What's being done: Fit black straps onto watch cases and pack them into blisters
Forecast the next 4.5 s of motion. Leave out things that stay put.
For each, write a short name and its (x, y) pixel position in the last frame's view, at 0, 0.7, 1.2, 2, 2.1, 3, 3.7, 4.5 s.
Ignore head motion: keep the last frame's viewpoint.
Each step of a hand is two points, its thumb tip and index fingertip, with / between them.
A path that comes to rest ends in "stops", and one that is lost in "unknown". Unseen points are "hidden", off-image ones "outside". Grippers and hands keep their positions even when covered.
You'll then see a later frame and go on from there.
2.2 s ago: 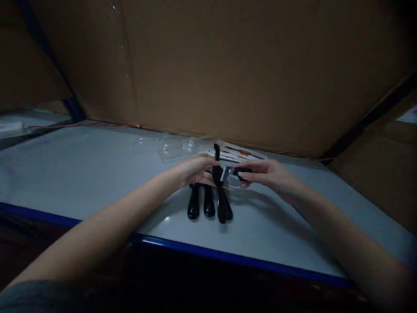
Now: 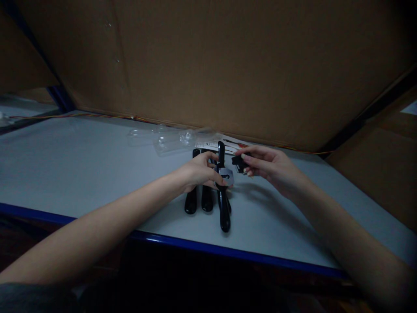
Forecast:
small black cap piece: (240, 163) (239, 163) (238, 162) (228, 180) (228, 180) (224, 179) (227, 179) (228, 179)
small silver screw: hidden hidden hidden hidden hidden (261, 164) (262, 149) (232, 174)
left hand: (229, 186)/(225, 163) (236, 185)/(223, 162) (237, 189)/(224, 164) (222, 178)/(227, 163) (225, 180)/(226, 163) (224, 179)/(219, 162) (227, 185)/(223, 164) (228, 186)/(223, 164)
right hand: (243, 159)/(237, 155) (242, 160)/(238, 153) (240, 163)/(240, 156) (225, 174)/(221, 158) (225, 174)/(221, 160) (259, 163)/(263, 164) (262, 152)/(263, 156) (232, 173)/(232, 175)

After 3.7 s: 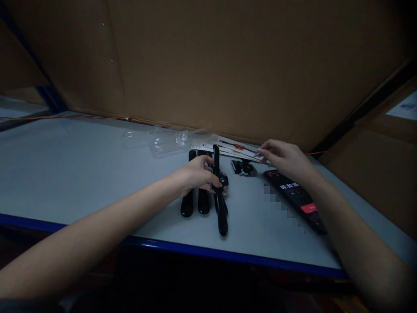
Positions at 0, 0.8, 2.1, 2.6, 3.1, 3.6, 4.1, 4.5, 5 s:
small silver screw: (258, 150) (229, 176) hidden (220, 174) (224, 175) stops
right hand: (258, 153)/(258, 157) (229, 174)/(229, 176) (223, 177)/(219, 180) (224, 178)/(223, 178) (228, 176)/(220, 173) (224, 178)/(231, 191) (223, 179)/(230, 183) (228, 178)/(227, 172) (229, 174)/(232, 181)

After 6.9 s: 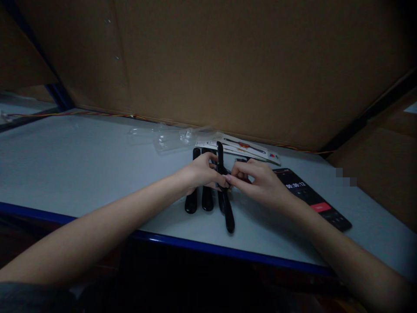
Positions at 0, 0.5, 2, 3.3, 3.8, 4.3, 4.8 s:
left hand: (230, 187)/(224, 163) (231, 187)/(223, 162) (230, 187)/(224, 163) (230, 187)/(225, 163) (232, 188)/(224, 163) (230, 186)/(224, 161) (220, 170)/(227, 160)
right hand: (228, 179)/(236, 185) (230, 180)/(230, 176) (228, 177)/(234, 184) (227, 176)/(238, 185) (231, 181)/(232, 178) (235, 186)/(227, 168) (234, 187)/(227, 173)

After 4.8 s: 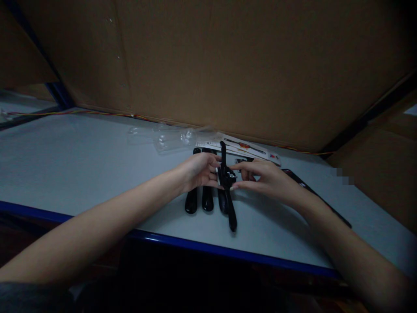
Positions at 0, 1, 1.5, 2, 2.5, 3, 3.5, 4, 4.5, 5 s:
black strap-shaped body: (225, 178) (230, 174) (228, 174) (229, 176) (226, 173) (223, 173) (224, 175) (221, 173) (230, 153) (246, 144)
small black cap piece: (230, 177) (234, 172) (233, 172) (233, 175) (230, 172) (229, 170) (230, 164) (232, 157) (234, 150) hidden
small silver screw: (232, 175) (236, 169) (236, 169) (236, 171) (233, 170) (230, 168) (232, 162) (233, 155) (235, 148) hidden
left hand: (220, 170)/(227, 160) (226, 166)/(228, 155) (227, 163)/(229, 161) (228, 168)/(227, 160) (229, 174)/(225, 158) (234, 183)/(225, 159) (235, 187)/(225, 161) (232, 183)/(222, 160) (228, 146)/(222, 142) (185, 141)/(177, 131)
right hand: (233, 187)/(227, 173) (239, 180)/(231, 167) (240, 177)/(235, 167) (235, 164)/(241, 181) (235, 178)/(231, 169) (235, 174)/(230, 164) (232, 176)/(234, 173) (228, 172)/(233, 171) (231, 159)/(228, 176) (245, 154)/(239, 163)

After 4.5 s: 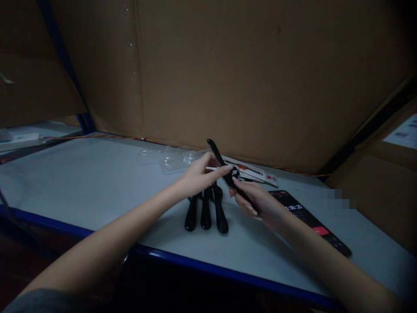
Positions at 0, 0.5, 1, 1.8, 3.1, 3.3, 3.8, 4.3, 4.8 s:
black strap-shaped body: (231, 176) (244, 168) (245, 169) (244, 169) (227, 198) (227, 188) (234, 185) (233, 187) (227, 195)
clear plastic blister: (186, 158) (186, 158) (192, 155) (201, 148) (216, 200) (221, 189) (227, 187) (226, 188) (222, 195)
left hand: (228, 170)/(223, 165) (190, 162)/(183, 153) (192, 163)/(188, 152) (197, 155)/(195, 147) (217, 213)/(223, 210) (221, 202)/(220, 197) (229, 199)/(223, 193) (231, 193)/(227, 196) (229, 201)/(223, 198)
right hand: (231, 181)/(230, 196) (243, 177)/(239, 185) (243, 177)/(241, 183) (243, 177)/(242, 181) (240, 203)/(245, 194) (243, 186)/(249, 176) (254, 170)/(276, 150) (255, 171)/(268, 150) (239, 197)/(242, 192)

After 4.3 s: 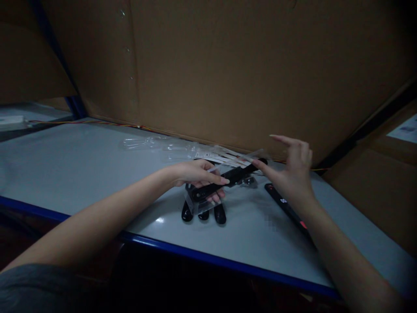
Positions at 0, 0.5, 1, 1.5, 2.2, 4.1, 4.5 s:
black strap-shaped body: (231, 177) (225, 186) (257, 153) (247, 163) (226, 169) (205, 166) (205, 165)
clear plastic blister: (225, 178) (220, 186) (217, 153) (221, 168) (224, 171) (205, 169) (205, 168)
printed backing card: (232, 156) (232, 156) hidden hidden hidden (239, 158) (253, 154)
left hand: (230, 184)/(225, 187) (227, 192)/(220, 189) (216, 152)/(219, 151) (223, 177)/(218, 158) (230, 166)/(222, 164) (212, 164)/(209, 163) (211, 165)/(209, 159)
right hand: (255, 162)/(269, 140) (237, 188)/(240, 183) (257, 161)/(263, 156) (245, 162)/(249, 164) (229, 176)/(231, 170) (249, 166)/(251, 158) (261, 164)/(266, 148)

